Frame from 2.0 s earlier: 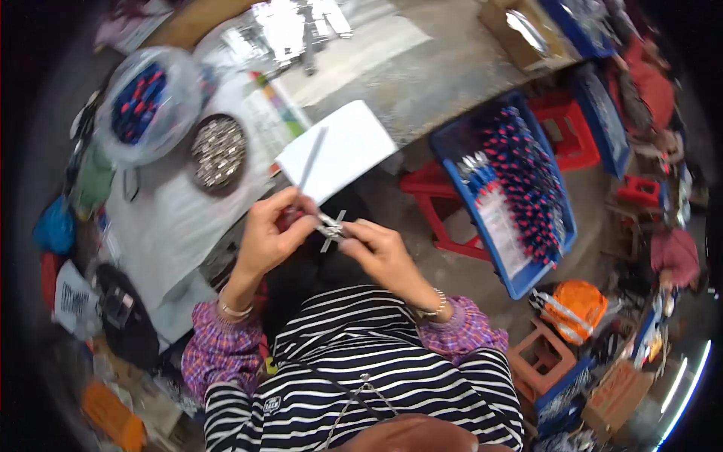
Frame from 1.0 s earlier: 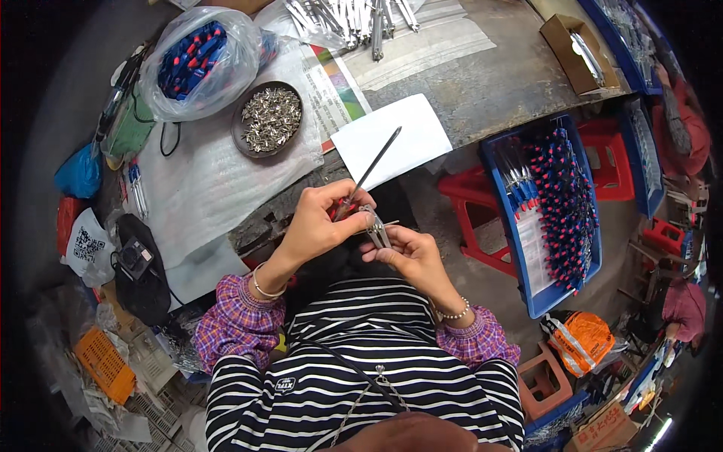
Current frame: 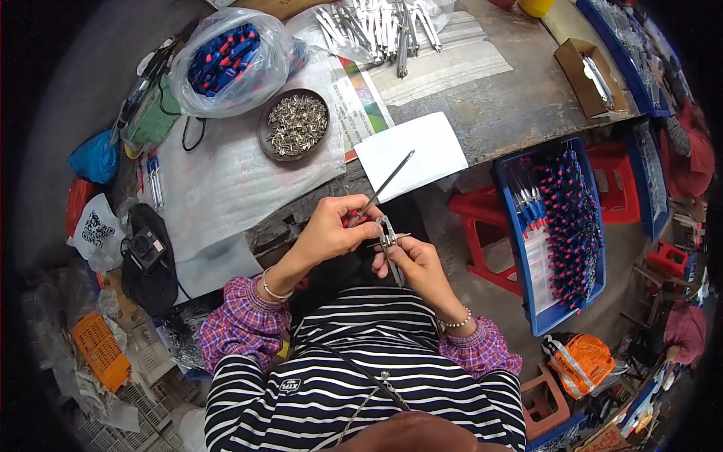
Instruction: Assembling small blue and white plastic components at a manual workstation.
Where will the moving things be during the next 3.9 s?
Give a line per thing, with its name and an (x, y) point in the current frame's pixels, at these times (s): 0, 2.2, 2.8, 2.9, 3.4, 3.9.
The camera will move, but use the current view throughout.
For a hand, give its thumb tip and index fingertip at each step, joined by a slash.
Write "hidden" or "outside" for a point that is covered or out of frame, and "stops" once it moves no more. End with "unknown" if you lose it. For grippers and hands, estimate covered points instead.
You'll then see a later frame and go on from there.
red-handled screwdriver: (373, 199) (196, 55) (195, 61) (207, 49) (271, 138) (358, 209)
metal drawing compass body: (391, 246) (381, 260) (376, 256) (378, 257) (378, 239) (400, 235)
blue plastic compass head with red tip: hidden hidden hidden hidden (313, 170) (366, 228)
left hand: (379, 229)/(378, 222) (198, 61)/(198, 46) (192, 65)/(202, 47) (189, 64)/(199, 48) (292, 156)/(302, 146) (357, 243)/(380, 210)
right hand: (389, 248)/(377, 251) (379, 262)/(370, 267) (376, 260)/(366, 266) (376, 259)/(366, 266) (378, 242)/(366, 246) (398, 239)/(378, 240)

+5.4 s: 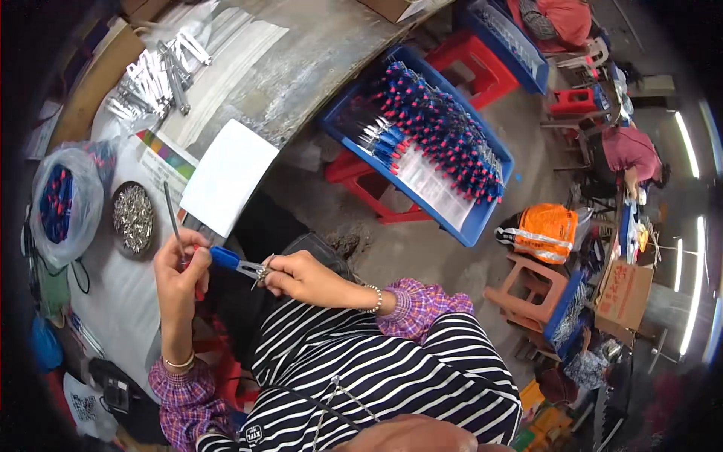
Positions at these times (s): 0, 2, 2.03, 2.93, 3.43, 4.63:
red-handled screwdriver: (180, 243) (240, 273) (238, 272) (228, 272) (238, 280) (110, 157)
metal drawing compass body: (263, 273) (272, 282) (272, 281) (270, 282) (270, 287) (265, 262)
blue plastic compass head with red tip: (224, 259) (251, 278) (251, 278) (246, 279) (249, 285) (241, 255)
left hand: (203, 244)/(203, 244) (250, 293)/(243, 268) (250, 292)/(243, 268) (247, 292)/(241, 270) (250, 300)/(244, 273) (119, 151)/(118, 139)
right hand: (267, 278)/(263, 282) (272, 284)/(272, 298) (272, 284)/(271, 297) (270, 286)/(272, 297) (270, 291)/(274, 303) (258, 266)/(260, 277)

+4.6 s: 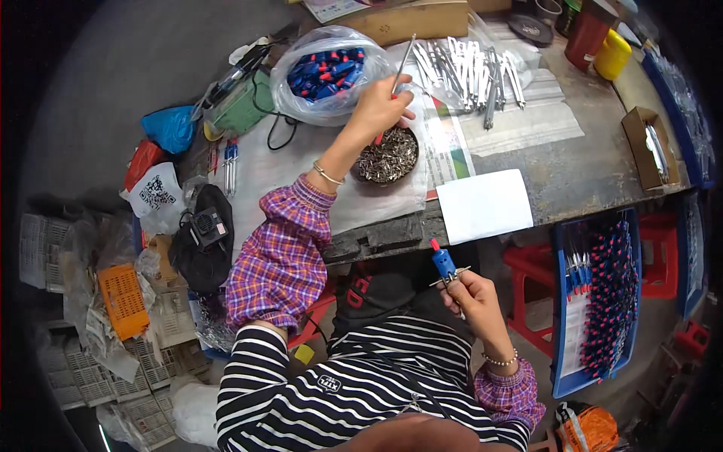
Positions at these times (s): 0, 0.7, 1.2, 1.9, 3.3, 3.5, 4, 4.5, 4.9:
red-handled screwdriver: (394, 90) (288, 100) (314, 122) (313, 112) (414, 260) (414, 262) (411, 258) (402, 266) (396, 268)
metal drawing compass body: (454, 284) (396, 82) (411, 75) (420, 92) (441, 281) (434, 283) stops
blue plastic compass head with red tip: (443, 262) (369, 49) (395, 46) (406, 66) (428, 263) (422, 270) (419, 267) (418, 267) (415, 272)
left hand: (409, 95)/(408, 84) (301, 107)/(308, 96) (314, 134)/(327, 121) (311, 124)/(321, 108) (413, 271)/(436, 250) (409, 278)/(428, 257) (408, 275)/(423, 254) (410, 278)/(420, 258) (407, 282)/(416, 262)
right hand: (448, 281)/(440, 289) (382, 70)/(379, 82) (401, 64)/(394, 71) (414, 84)/(406, 91) (437, 281)/(429, 289) (432, 285)/(425, 295) (428, 292)/(435, 275) stops

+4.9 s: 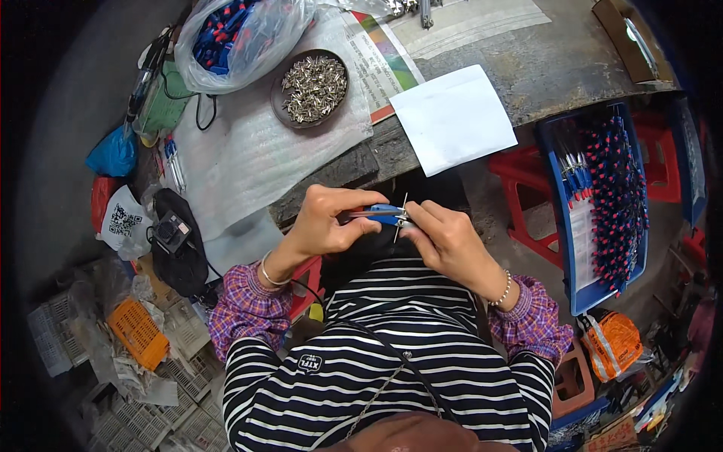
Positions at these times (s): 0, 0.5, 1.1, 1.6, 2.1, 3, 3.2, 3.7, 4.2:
red-handled screwdriver: (359, 214) (352, 212) (361, 223) (358, 222) (361, 229) (350, 220) (350, 220) stops

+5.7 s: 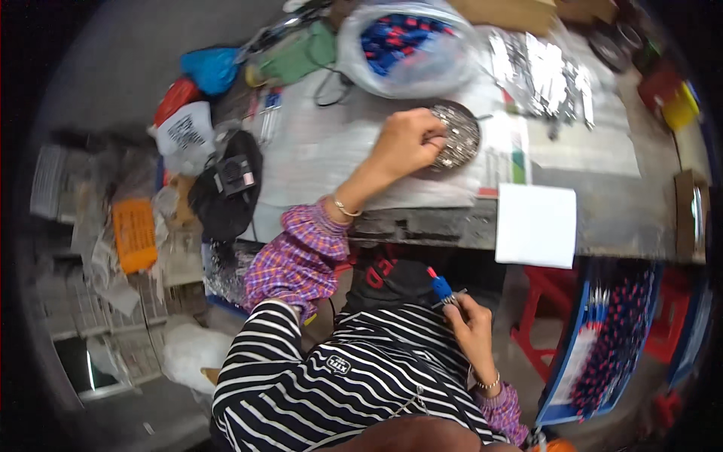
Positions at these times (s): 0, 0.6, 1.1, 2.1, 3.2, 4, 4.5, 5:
red-handled screwdriver: (438, 131) (435, 127) (451, 233) (465, 235) (424, 119) (462, 228) (455, 250) (456, 247)
metal drawing compass body: (454, 305) (471, 293) (470, 284) (468, 291) (466, 296) (462, 297) stops
blue plastic compass head with red tip: (441, 286) (466, 268) (470, 260) (467, 265) (463, 266) (457, 269) (451, 279) (451, 276)
left hand: (439, 139)/(442, 130) (449, 162)/(451, 157) (456, 263)/(460, 252) (455, 265)/(471, 241) (428, 150)/(437, 136) (444, 230)/(456, 224) (441, 260)/(444, 253) (443, 257)/(448, 253)
right hand: (449, 306)/(448, 304) (467, 292)/(464, 294) (468, 287)/(464, 283) (467, 295)/(464, 287) (463, 296)/(453, 298) (461, 297)/(450, 301) (454, 301)/(445, 308) (456, 298)/(449, 303)

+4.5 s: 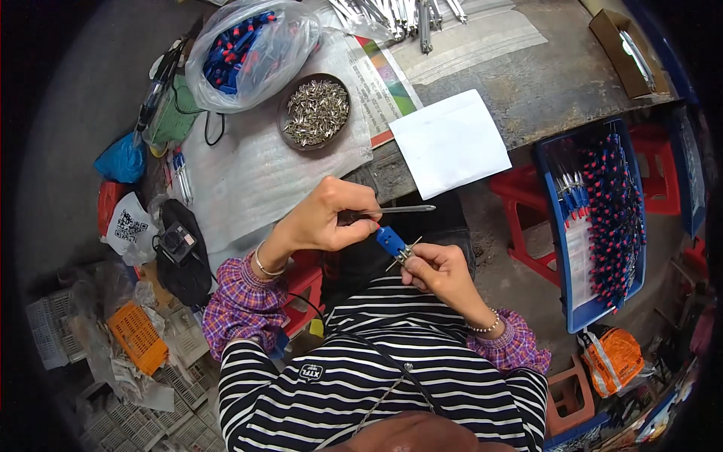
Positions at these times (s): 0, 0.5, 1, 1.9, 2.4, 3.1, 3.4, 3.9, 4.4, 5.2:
red-handled screwdriver: (377, 211) (378, 207) (302, 107) (271, 120) (338, 182) (371, 206) (372, 207) (363, 209) (361, 197) (358, 131)
metal drawing compass body: (408, 259) (409, 255) (413, 243) (410, 244) (409, 243) (407, 245) (406, 245) (406, 248) (409, 248) (441, 213)
blue plastic compass head with red tip: (390, 240) (389, 237) (397, 219) (394, 223) (394, 219) (395, 222) (393, 223) (391, 224) (390, 226) (429, 184)
left hand: (368, 227)/(369, 219) (369, 223)/(374, 217) (312, 125)/(308, 108) (298, 131)/(298, 124) (361, 206)/(368, 198) (384, 231)/(388, 220) (383, 233)/(386, 221) (380, 235)/(382, 223) (389, 233)/(388, 209) (395, 144)/(402, 136)
right hand: (406, 259)/(403, 270) (407, 255)/(404, 263) (413, 244)/(406, 253) (409, 247)/(402, 254) (408, 245)/(401, 252) (407, 250)/(402, 252) (405, 253)/(399, 254) (406, 257)/(400, 256) (407, 257)/(406, 241) (440, 211)/(430, 219)

